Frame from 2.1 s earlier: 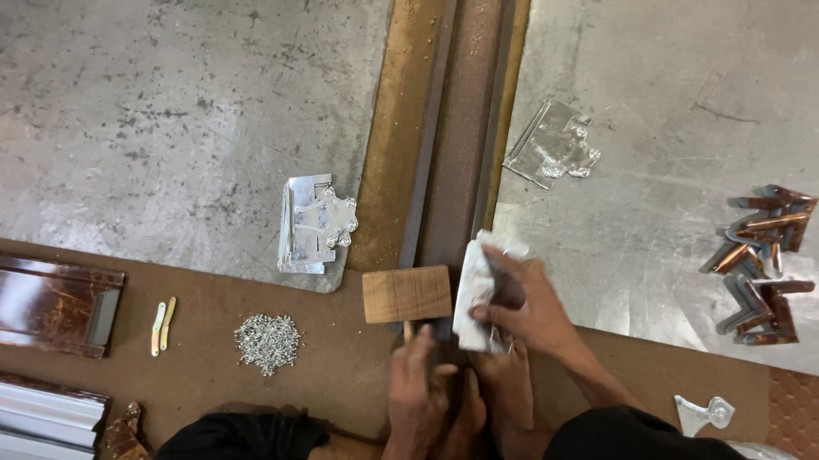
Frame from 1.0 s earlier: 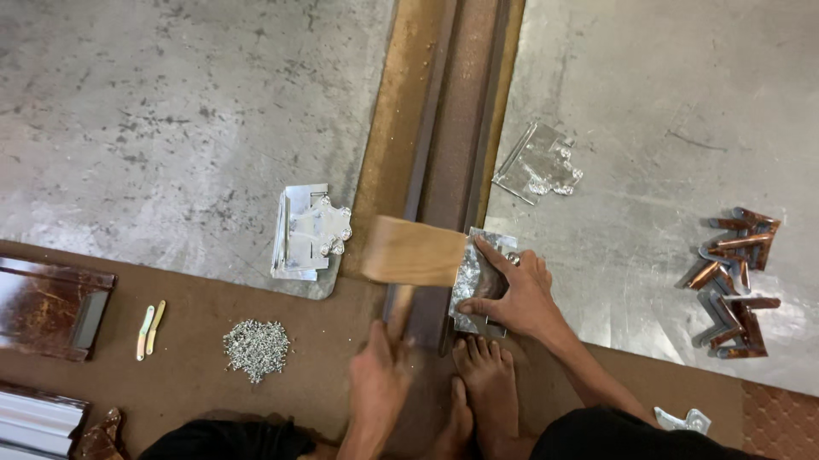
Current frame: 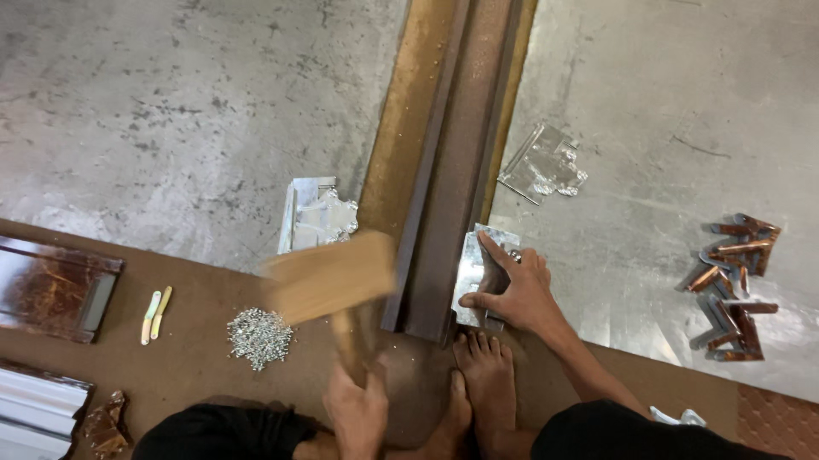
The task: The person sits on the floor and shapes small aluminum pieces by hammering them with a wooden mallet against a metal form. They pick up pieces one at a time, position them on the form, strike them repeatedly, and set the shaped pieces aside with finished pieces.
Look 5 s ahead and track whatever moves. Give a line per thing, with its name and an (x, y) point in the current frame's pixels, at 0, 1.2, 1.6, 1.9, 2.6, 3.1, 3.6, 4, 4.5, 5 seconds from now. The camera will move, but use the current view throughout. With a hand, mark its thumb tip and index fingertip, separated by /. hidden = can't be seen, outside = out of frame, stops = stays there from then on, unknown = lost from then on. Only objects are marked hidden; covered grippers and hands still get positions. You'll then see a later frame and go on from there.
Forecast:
wooden mallet: (333, 277) (368, 250) (119, 436) (305, 293) (264, 265) (403, 278) (256, 292) (380, 228) (303, 262) (402, 285)
embossed aluminum plate 1: (484, 276) (479, 276) (478, 276) (481, 275) (476, 274) (473, 274) (469, 274) stops
left hand: (385, 359)/(367, 354) (392, 348)/(368, 339) (349, 377)/(326, 384) (378, 371)/(340, 374) (363, 346)/(340, 345) (381, 370)/(362, 348) (371, 356)/(342, 353) (385, 327)/(356, 312) (378, 370)/(349, 365) (399, 400)/(374, 372)
right hand: (463, 306)/(481, 239) (461, 302)/(480, 233) (460, 311)/(479, 239) (458, 312)/(479, 238) (459, 307)/(478, 231) (459, 308)/(477, 232) (453, 305)/(474, 227) (448, 303)/(475, 219) (444, 305)/(473, 214) (457, 303)/(480, 223)

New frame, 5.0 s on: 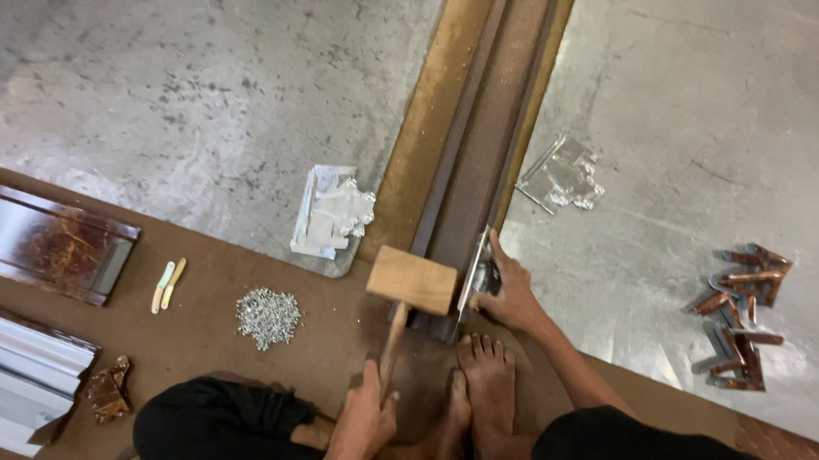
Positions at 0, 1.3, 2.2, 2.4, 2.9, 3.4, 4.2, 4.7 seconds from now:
wooden mallet: (411, 281) (412, 286) (412, 286) (398, 291) (379, 244) (415, 245) (392, 268) (418, 230)
embossed aluminum plate 1: (479, 272) (478, 331) (468, 283) (458, 279) (438, 270) (442, 272) (434, 266) (435, 273)
embossed aluminum plate 2: hidden (490, 354) (559, 185) stops
left hand: (397, 395)/(375, 365) (522, 408)/(504, 340) (433, 351)/(420, 321) (424, 383)/(409, 362) (379, 354)/(356, 335) (383, 355)/(373, 334) (373, 376)/(358, 359) (383, 348)/(377, 319)
right hand: (464, 304)/(494, 227) (532, 369)/(457, 318) (609, 230)/(626, 214) (480, 308)/(489, 271) (433, 331)/(426, 284) (425, 324)/(438, 293) stops

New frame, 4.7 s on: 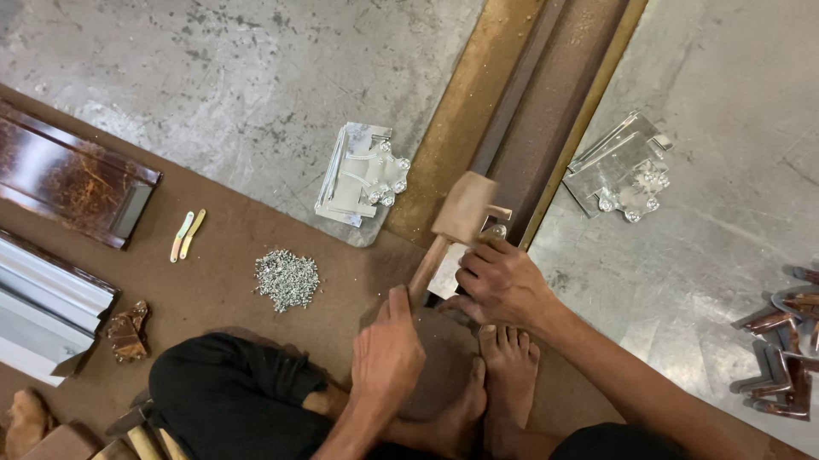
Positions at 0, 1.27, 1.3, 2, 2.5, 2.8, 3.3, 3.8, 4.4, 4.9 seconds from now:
wooden mallet: (463, 210) (432, 256) (443, 256) (441, 219) (419, 265) (418, 263) (194, 305) (447, 236) (408, 247) (429, 241)
embossed aluminum plate 1: (468, 253) (474, 244) (479, 239) (468, 251) (472, 254) (472, 253) (621, 303) stops
embossed aluminum plate 2: (619, 167) (619, 167) (619, 167) (619, 167) (619, 167) (619, 167) (619, 167) (624, 177) (469, 259) (471, 264)
left hand: (406, 327)/(402, 296) (397, 363)/(390, 340) (399, 361)/(392, 336) (410, 325)/(402, 303) (393, 362)/(381, 339) (390, 367)/(377, 352) (418, 340)/(402, 330) (433, 343)/(412, 358) (395, 356)/(368, 329) (396, 344)/(383, 323)
right hand: (450, 305)/(474, 282) (457, 304)/(469, 277) (458, 303)/(469, 277) (451, 296)/(468, 273) (457, 304)/(467, 278) (479, 317)/(468, 279) (646, 356)/(645, 334) (629, 194)/(671, 187) (504, 268)/(512, 288) (502, 273)/(515, 298)

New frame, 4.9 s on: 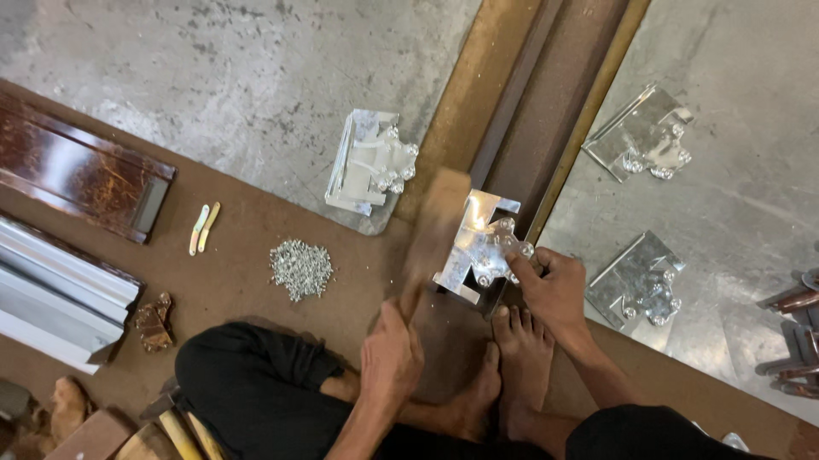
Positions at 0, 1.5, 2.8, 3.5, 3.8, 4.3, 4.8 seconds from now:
wooden mallet: (438, 224) (451, 201) (436, 201) (423, 234) (413, 253) (425, 254) (437, 257)
embossed aluminum plate 2: (484, 247) (490, 233) (488, 233) (488, 232) (488, 232) (645, 285) (645, 285)
left hand: (409, 328)/(396, 308) (423, 303)/(407, 285) (421, 302)/(405, 286) (404, 331)/(387, 321) (401, 344)/(378, 334) (417, 357)/(390, 331) (414, 358)/(392, 326)
right hand: (514, 255)/(529, 280) (521, 239)/(538, 265) (520, 241)/(533, 262) (521, 239)/(536, 263) (517, 240)/(531, 262) (694, 311)/(734, 297) (638, 141)/(703, 119)

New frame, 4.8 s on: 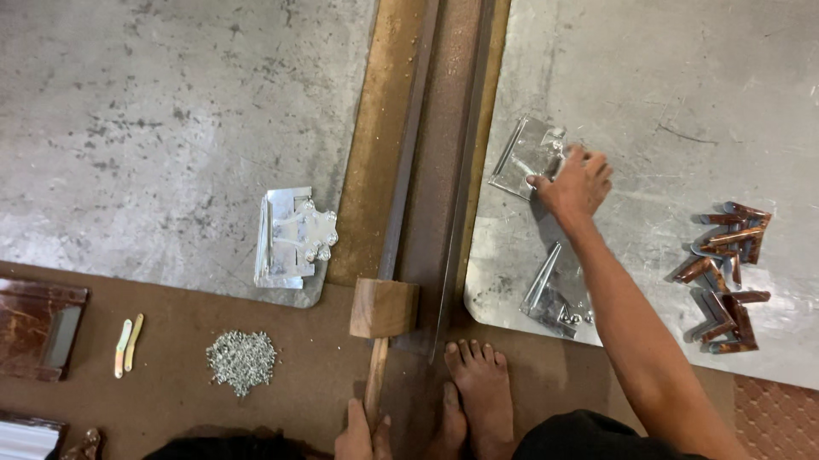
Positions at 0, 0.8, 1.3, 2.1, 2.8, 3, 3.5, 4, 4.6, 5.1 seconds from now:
wooden mallet: (384, 309) (333, 305) (347, 271) (354, 325) (370, 252) (378, 247) (372, 292) (378, 240) (368, 279) (368, 298)
embossed aluminum plate 3: (529, 158) (524, 211) (419, 290) (420, 283) (421, 284) (419, 283) (422, 280) (419, 282) (422, 282) (426, 279)
left hand: (383, 418)/(353, 391) (361, 417)/(338, 404) (363, 371)/(345, 367) (361, 423)/(341, 419) (362, 359)/(345, 352) (363, 379)/(343, 361) (358, 418)/(342, 411) (365, 369)/(346, 359) (362, 382)/(342, 370) (358, 404)/(339, 400)
right hand: (519, 168)/(561, 140) (556, 191)/(557, 184) (441, 288)/(462, 307) (440, 279)/(462, 294) (442, 278)/(458, 295) (440, 280)/(461, 296) (442, 278)/(462, 289) (440, 280)/(460, 294) stops

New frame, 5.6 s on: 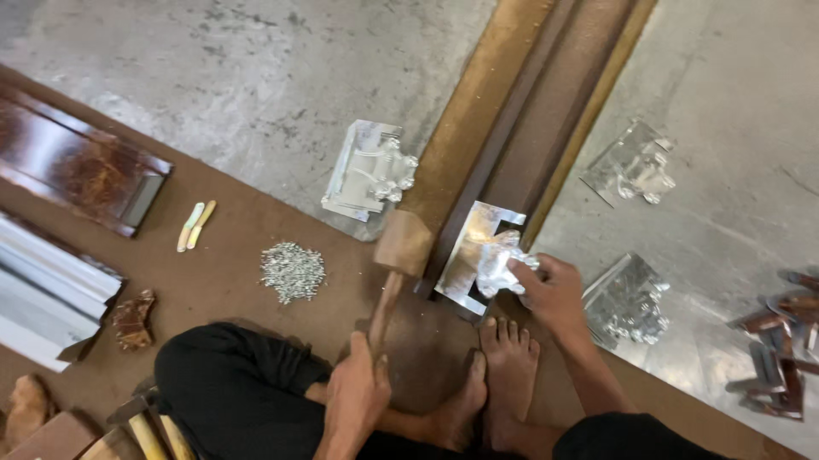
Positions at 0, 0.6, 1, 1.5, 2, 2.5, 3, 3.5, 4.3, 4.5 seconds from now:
wooden mallet: (403, 244) (414, 267) (373, 229) (446, 212) (416, 256) (398, 267) (442, 224) (419, 263) (428, 231) (449, 209)
embossed aluminum plate 3: (485, 257) (622, 295) stops
embossed aluminum plate 4: (628, 164) (635, 167) (499, 235) (472, 258) stops
left hand: (381, 361)/(364, 344) (381, 377)/(365, 352) (376, 343)/(358, 333) (413, 319)/(396, 302) (391, 345)/(373, 339) (387, 351)/(369, 342) (403, 325)/(392, 303) (393, 352)/(376, 348) (408, 317)/(390, 303) (405, 317)/(391, 302)
right hand: (517, 263)/(527, 280) (612, 188)/(672, 164) (529, 255)/(540, 267) (503, 266)/(516, 297) (502, 265)/(517, 291) stops

